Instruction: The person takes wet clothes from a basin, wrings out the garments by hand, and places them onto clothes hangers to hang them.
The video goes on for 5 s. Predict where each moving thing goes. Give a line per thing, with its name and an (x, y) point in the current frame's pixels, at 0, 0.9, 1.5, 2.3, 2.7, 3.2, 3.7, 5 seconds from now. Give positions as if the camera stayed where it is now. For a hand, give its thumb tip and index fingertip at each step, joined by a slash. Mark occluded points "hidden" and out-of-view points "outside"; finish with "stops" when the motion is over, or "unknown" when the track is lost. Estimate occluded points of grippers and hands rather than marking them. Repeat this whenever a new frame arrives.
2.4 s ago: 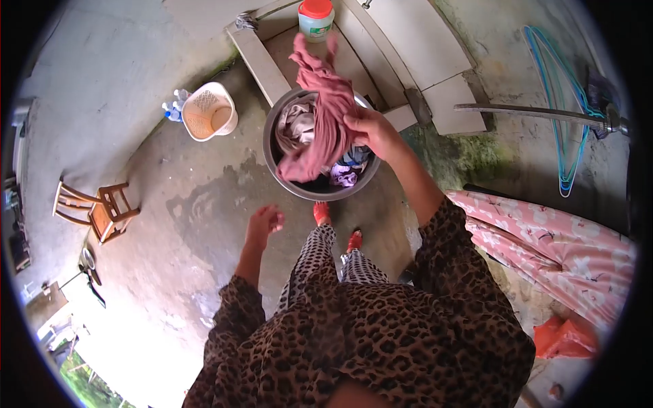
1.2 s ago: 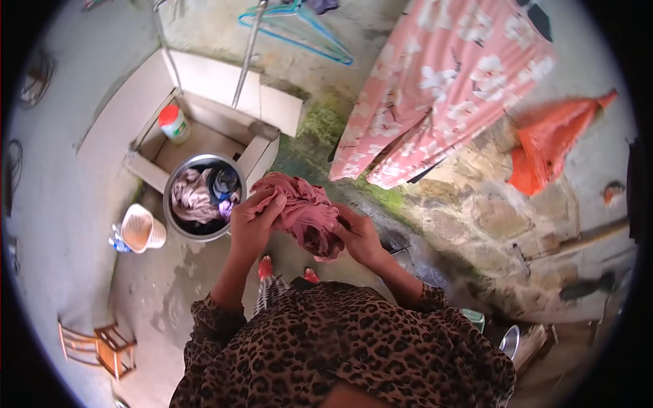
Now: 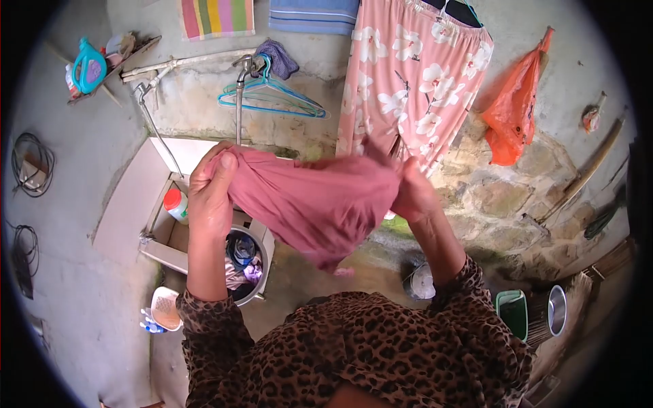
dusty pink garment: (321, 204) (357, 191) (401, 130) (346, 190) (299, 197) (298, 196) (283, 195) (373, 177)
left hand: (226, 155)/(236, 144) (273, 230)/(269, 232) (350, 221)/(345, 196) (271, 163)/(283, 162) (269, 108)/(274, 86) (252, 113)/(253, 98) (260, 121)/(274, 67) (239, 184)/(230, 180)
right hand: (403, 155)/(363, 155) (444, 76)/(428, 72) outside (468, 55)/(463, 66) (370, 177)/(360, 148) (387, 224)/(377, 226) (313, 242)/(300, 215) (473, 107)/(472, 112)

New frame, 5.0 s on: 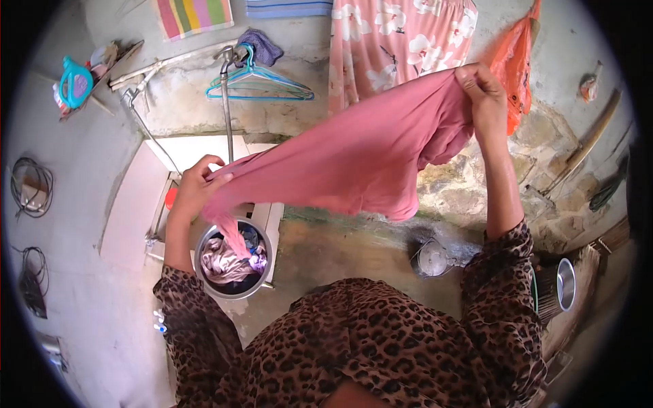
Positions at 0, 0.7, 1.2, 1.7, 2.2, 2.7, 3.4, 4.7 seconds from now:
dusty pink garment: (357, 153) (324, 152) (294, 165) (361, 181) (383, 197) (325, 198) (329, 185) (326, 190)
left hand: (227, 174)/(218, 172) (255, 69)/(300, 66) (222, 102)/(259, 88) (273, 188)/(294, 191) (360, 182)/(345, 180) (316, 113)/(314, 113) (281, 122)/(294, 124) (232, 181)/(223, 181)
right hand: (458, 72)/(458, 78) (359, 191)/(351, 162) (353, 212)/(349, 181) (395, 127)/(378, 105) (379, 129)/(362, 120) (358, 208)/(362, 194) (344, 129)/(340, 137) (343, 209)/(338, 165)

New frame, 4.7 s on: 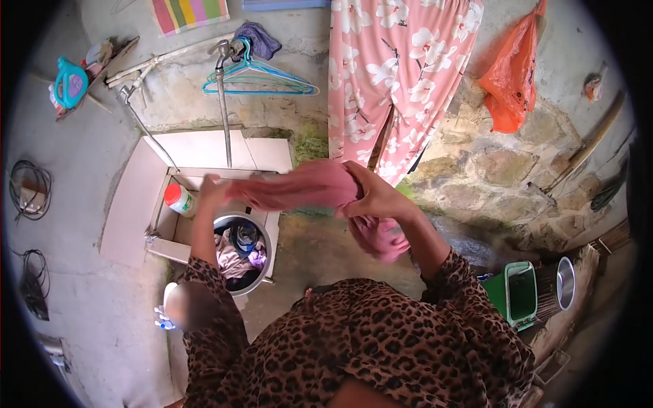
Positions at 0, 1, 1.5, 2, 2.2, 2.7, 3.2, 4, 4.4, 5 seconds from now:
dusty pink garment: (324, 189) (323, 205) (332, 193) (337, 233) (344, 232) (349, 198) (354, 189) (358, 241) (355, 247) (318, 189)
left hand: (229, 179)/(220, 178) (324, 189)/(332, 172) (301, 190)/(355, 169) (365, 184)/(360, 178) (361, 192)/(349, 192) (327, 175)/(371, 180) (371, 206)/(383, 191) (371, 197)/(370, 204) (364, 204)/(361, 208) (300, 164)/(293, 163)
right hand: (340, 212)/(336, 165) (299, 152)/(312, 134) (366, 129)/(300, 116) (333, 156)/(338, 151) (340, 168)/(344, 163) (388, 139)/(328, 100) (344, 127)/(328, 132) (331, 180)/(337, 180) (328, 187)/(333, 186) (372, 195)/(371, 209)

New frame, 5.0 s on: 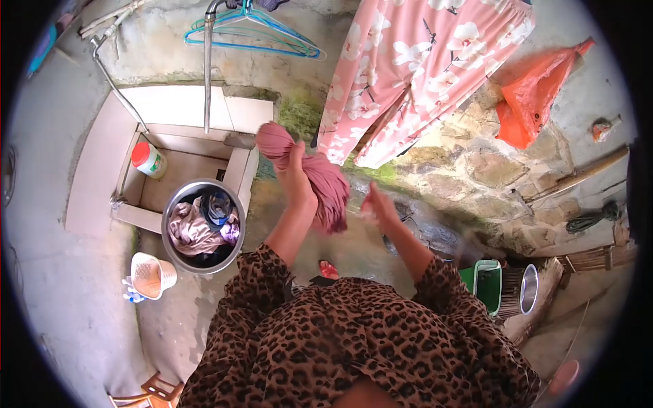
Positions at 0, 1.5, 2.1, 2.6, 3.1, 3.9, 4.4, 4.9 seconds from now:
dusty pink garment: (316, 178) (314, 253) (330, 242) (317, 267) (334, 259) (311, 250) (308, 256) (333, 272)
left hand: (299, 146)/(288, 142) (319, 210)/(332, 211) (340, 212)/(372, 215) (332, 217)/(352, 252) (316, 207)/(361, 246) (332, 224)/(344, 226) (325, 228)/(345, 225) (356, 239)/(369, 223)
right hand: (369, 185)/(364, 197) (318, 209)/(313, 198) (333, 165)/(328, 161) (355, 188)/(312, 175) (413, 153)/(362, 140) (325, 170)/(315, 191) (329, 194)/(318, 182) (348, 198)/(337, 206)

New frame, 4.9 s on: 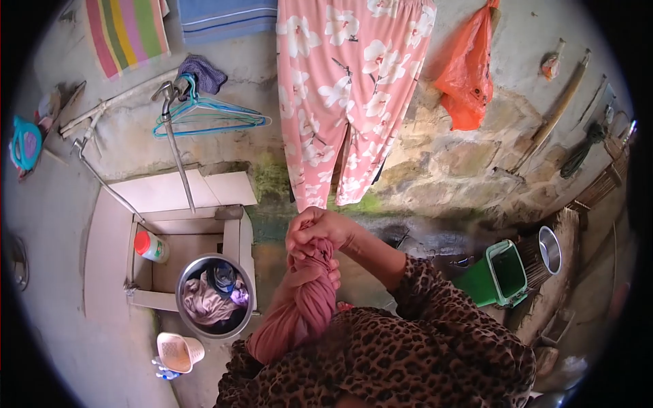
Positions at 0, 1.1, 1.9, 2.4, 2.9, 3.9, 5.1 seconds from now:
dusty pink garment: (304, 298) (280, 259) (234, 260) (310, 319) (337, 353) outside (396, 352)
left hand: (313, 267)/(327, 251) (271, 242)/(281, 239) (206, 267)/(202, 251) (335, 322)/(329, 317) (348, 344)/(342, 334) outside (350, 372)/(341, 368)
right hand: (296, 236)/(292, 245) (278, 317)/(255, 318) (258, 200)/(264, 196) (241, 339)/(242, 334) (302, 391)/(297, 390) outside (342, 401)/(335, 399)

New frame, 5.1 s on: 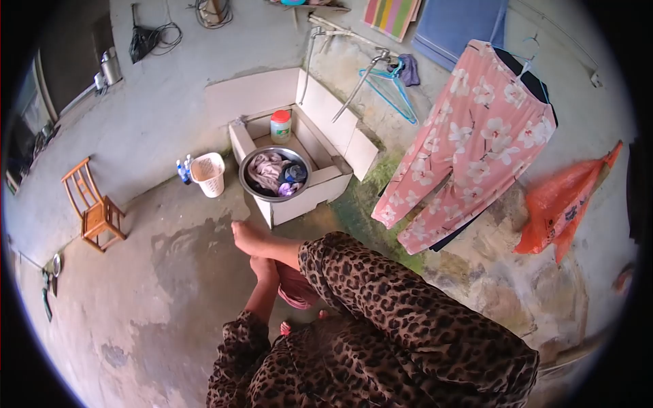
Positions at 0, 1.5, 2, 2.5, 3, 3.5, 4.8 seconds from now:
dusty pink garment: (295, 288) (251, 212) (258, 215) (245, 242) (250, 225) (273, 246) (226, 195)
left hand: (266, 244)/(266, 243) (172, 236)/(176, 220) (223, 259)/(239, 246) (190, 231)/(199, 213) (211, 245)/(218, 238) (243, 220)/(238, 201) (130, 199)/(131, 192)
right hand: (238, 232)/(237, 232) (278, 162)/(268, 158) (296, 127)/(285, 131) (287, 208)/(302, 217) (278, 172)/(275, 178) (228, 209)/(233, 215) (314, 148)/(321, 138)

